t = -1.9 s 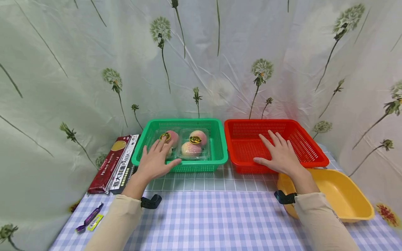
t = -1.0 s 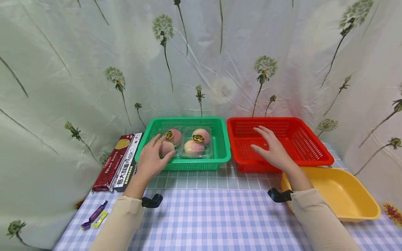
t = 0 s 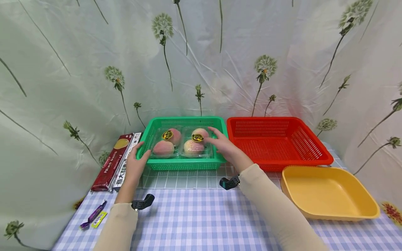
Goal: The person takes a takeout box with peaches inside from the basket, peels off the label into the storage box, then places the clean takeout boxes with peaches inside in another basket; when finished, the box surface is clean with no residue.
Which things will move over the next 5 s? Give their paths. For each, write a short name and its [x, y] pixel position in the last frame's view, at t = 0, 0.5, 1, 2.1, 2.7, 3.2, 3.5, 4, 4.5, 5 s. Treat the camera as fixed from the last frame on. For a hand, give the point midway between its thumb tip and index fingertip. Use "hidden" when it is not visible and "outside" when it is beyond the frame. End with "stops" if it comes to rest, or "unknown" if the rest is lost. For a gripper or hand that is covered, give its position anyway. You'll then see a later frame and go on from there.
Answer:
clear plastic box of two pale yellow-pink peaches: [197, 142] [197, 142] [197, 142] [199, 139] [205, 137] [215, 156] [222, 175] [229, 194] [223, 194] [221, 193]
round black and yellow sticker: [198, 138] [198, 138] [196, 136] [199, 131] [207, 128] [220, 149] [226, 166] [231, 188] [224, 187] [223, 186]
left hand: [142, 146] [142, 146] [142, 146] [142, 147] [141, 147] [146, 149] [172, 157] [206, 176] [204, 176] [204, 179]
right hand: [203, 133] [199, 138] [197, 137] [206, 130] [220, 128] [232, 144] [235, 156] [236, 171] [230, 176] [225, 175]

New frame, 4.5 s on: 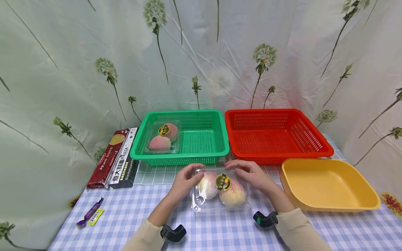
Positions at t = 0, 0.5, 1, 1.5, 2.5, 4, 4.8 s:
round black and yellow sticker: [223, 182] [222, 182] [222, 182] [222, 181] [222, 181] [222, 181] [240, 167]
right hand: [229, 171] [223, 171] [223, 177] [225, 175] [223, 179] [219, 178] [241, 161]

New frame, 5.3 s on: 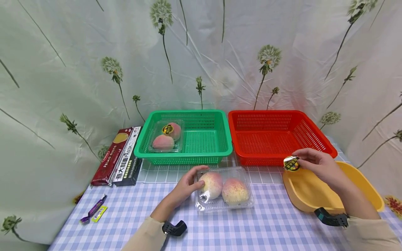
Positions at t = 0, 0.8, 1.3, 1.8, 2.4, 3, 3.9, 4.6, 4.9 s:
clear plastic box of two pale yellow-pink peaches: [224, 189] [224, 190] [225, 190] [226, 190] [226, 198] [253, 160] [268, 135] [271, 140] [276, 140]
round black and yellow sticker: [291, 164] [300, 180] stops
left hand: [205, 176] [205, 176] [206, 175] [207, 173] [212, 178] [230, 145] [255, 126] [263, 140] [266, 143]
right hand: [294, 160] [303, 178] [313, 173] [320, 143] [319, 146] stops

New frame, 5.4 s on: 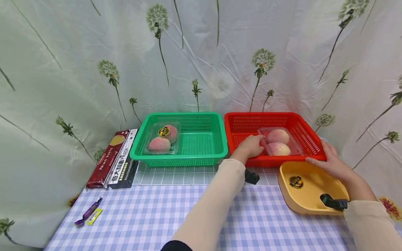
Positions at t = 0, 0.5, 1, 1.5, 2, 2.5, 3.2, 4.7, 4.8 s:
clear plastic box of two pink peaches: [163, 139] [163, 139] [163, 139] [163, 139] [163, 139] [163, 139] [163, 139] [182, 140] [183, 140]
round black and yellow sticker: [164, 132] [164, 132] [164, 132] [164, 132] [164, 132] [164, 132] [164, 132] [179, 133] [180, 133]
left hand: [265, 144] [263, 152] [247, 167] [198, 151] [160, 139] [142, 141] [137, 142] stops
right hand: [314, 148] [313, 148] [313, 148] [280, 137] [230, 139] [204, 139] [177, 138] [187, 134] [189, 133]

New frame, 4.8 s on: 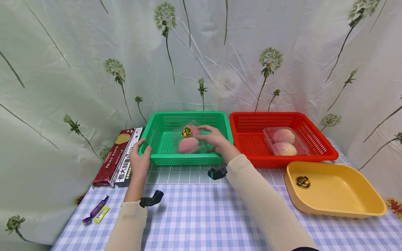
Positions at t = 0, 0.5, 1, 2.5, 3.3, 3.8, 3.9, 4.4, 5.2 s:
clear plastic box of two pink peaches: [189, 139] [195, 132] [205, 137] [232, 192] stops
round black and yellow sticker: [187, 132] [194, 123] [204, 126] [228, 186] stops
left hand: [144, 143] [144, 143] [144, 143] [187, 152] [215, 178] stops
right hand: [195, 132] [206, 125] [224, 127] [240, 168] [242, 170] [231, 174] [228, 178] [225, 183] [225, 181]

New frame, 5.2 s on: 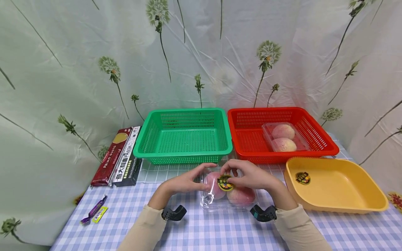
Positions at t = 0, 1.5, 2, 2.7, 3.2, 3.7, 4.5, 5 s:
clear plastic box of two pink peaches: [229, 188] [229, 188] [229, 189] [229, 189] [229, 189] [229, 188] [231, 191] [232, 197]
round black and yellow sticker: [226, 183] [270, 159] [303, 165] [314, 174] [322, 181] stops
right hand: [222, 180] [271, 154] [307, 163] unknown

